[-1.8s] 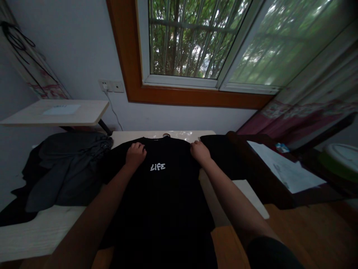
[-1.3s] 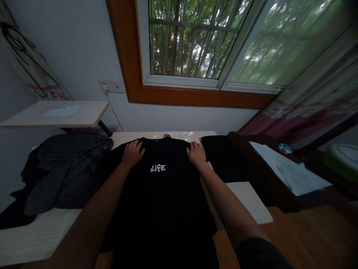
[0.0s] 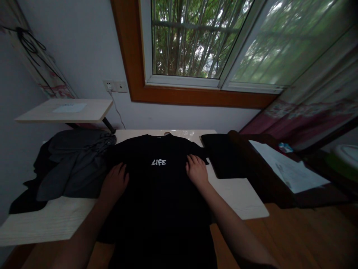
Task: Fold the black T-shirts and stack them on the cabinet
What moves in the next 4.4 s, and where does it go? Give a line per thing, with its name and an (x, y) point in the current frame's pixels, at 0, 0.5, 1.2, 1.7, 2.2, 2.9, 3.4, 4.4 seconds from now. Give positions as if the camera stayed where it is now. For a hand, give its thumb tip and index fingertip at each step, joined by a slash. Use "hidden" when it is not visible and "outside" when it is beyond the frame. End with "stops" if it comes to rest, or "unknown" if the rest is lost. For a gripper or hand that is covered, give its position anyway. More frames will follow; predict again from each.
black T-shirt with white LIFE print: (160, 179) (160, 174) (159, 169) (160, 172) (160, 172) (160, 169) (160, 162) (159, 162)
left hand: (128, 174)/(128, 166) (132, 164)/(129, 156) (135, 154)/(132, 148) (130, 171)/(130, 163) (128, 174)/(129, 164) (132, 160)/(130, 153) (133, 149)/(131, 143) (126, 162)/(126, 154)
right hand: (188, 163)/(187, 156) (188, 154)/(186, 148) (186, 144)/(184, 139) (193, 158)/(191, 152) (193, 163)/(192, 156) (193, 154)/(193, 148) (190, 144)/(190, 139) (190, 159)/(190, 152)

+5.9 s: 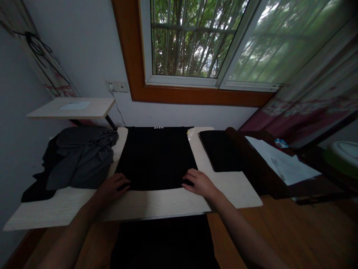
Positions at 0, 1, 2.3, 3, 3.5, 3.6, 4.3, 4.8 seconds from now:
black T-shirt with white LIFE print: (158, 153) (158, 155) (159, 157) (159, 157) (158, 165) (157, 166) stops
left hand: (128, 186)/(131, 183) (108, 193)/(111, 195) (135, 157)/(138, 152) (127, 156)/(125, 152) (121, 169)/(120, 164) (120, 171)/(119, 166) (133, 158)/(135, 154) (134, 160)/(135, 154)
right hand: (184, 184)/(183, 180) (208, 185)/(204, 184) (187, 154)/(186, 149) (193, 156)/(193, 154) (196, 168)/(195, 166) (196, 170)/(195, 169) (191, 149)/(191, 149) (192, 150)/(194, 150)

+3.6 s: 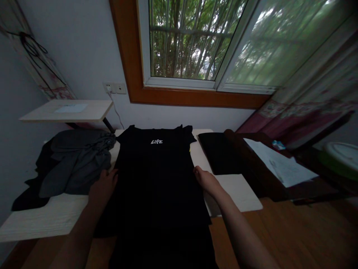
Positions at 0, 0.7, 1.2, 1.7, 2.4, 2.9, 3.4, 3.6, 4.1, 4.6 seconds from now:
left hand: (118, 176)/(117, 170) (131, 162)/(134, 158) (133, 164)/(134, 157) (138, 166)/(140, 159) (143, 167)/(145, 162) (153, 169)/(156, 162) (191, 171)/(194, 160) (193, 171)/(197, 163) (189, 184)/(194, 177) (127, 157)/(127, 152)
right hand: (196, 174)/(194, 173) (191, 152)/(190, 152) (192, 153)/(194, 153) (190, 154)/(191, 153) (192, 157)/(194, 157) (194, 157)/(194, 157) (195, 157)/(194, 157) (195, 152)/(194, 152) (185, 150)/(183, 145) (190, 152)/(190, 147)

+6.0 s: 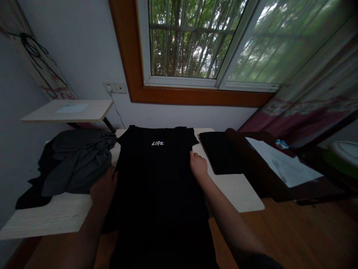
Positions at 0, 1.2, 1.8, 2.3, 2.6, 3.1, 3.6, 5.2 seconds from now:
black T-shirt with white LIFE print: (157, 172) (158, 176) (158, 176) (159, 177) (159, 178) (159, 179) stops
left hand: (117, 173)/(114, 169) (137, 166)/(139, 161) (135, 166)/(136, 159) (131, 171)/(133, 164) (123, 174)/(127, 166) (114, 183)/(124, 174) (131, 171)/(133, 167) (136, 146)/(134, 140)
right hand: (194, 158)/(192, 155) (182, 160)/(180, 156) (181, 163)/(180, 157) (186, 167)/(184, 161) (192, 165)/(194, 159) (194, 170)/(194, 164) (190, 158)/(188, 156) (193, 149)/(198, 147)

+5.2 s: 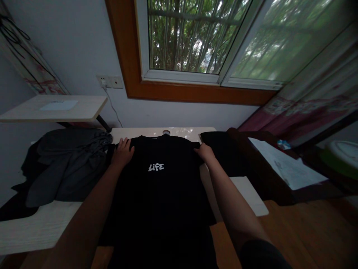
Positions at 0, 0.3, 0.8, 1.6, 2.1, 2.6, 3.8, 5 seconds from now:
left hand: (133, 147)/(131, 140) (133, 148)/(134, 140) (167, 159)/(170, 153) (189, 162)/(192, 154) (179, 148)/(180, 144) (180, 155)/(176, 144) (171, 160)/(174, 154) (143, 150)/(138, 142)
right hand: (195, 150)/(199, 148) (202, 144)/(203, 144) (204, 142)/(206, 142) (204, 147)/(209, 142) (199, 145)/(198, 137) (192, 173)/(191, 164) (186, 157)/(182, 150) (171, 149)/(175, 142)

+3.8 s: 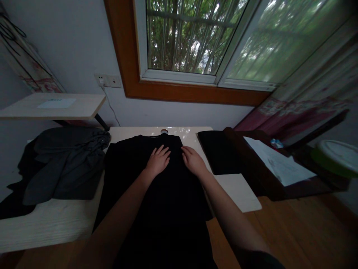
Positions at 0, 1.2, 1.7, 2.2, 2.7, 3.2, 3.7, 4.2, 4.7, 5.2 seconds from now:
black T-shirt with white LIFE print: (156, 182) (155, 182) (156, 182) (155, 182) (157, 182) (166, 182) stops
left hand: (168, 158)/(172, 153) (141, 149)/(136, 141) (141, 147)/(136, 139) (135, 161)/(136, 154) (141, 169)/(141, 159) (152, 169)/(152, 159) (127, 158)/(124, 149) (118, 155)/(117, 153) (115, 156)/(104, 148) (119, 152)/(114, 137)
right hand: (184, 155)/(180, 148) (169, 148)/(173, 141) (173, 147)/(178, 139) (181, 149)/(184, 145) (186, 153)/(189, 150) (188, 151)/(189, 145) (181, 150)/(185, 143) stops

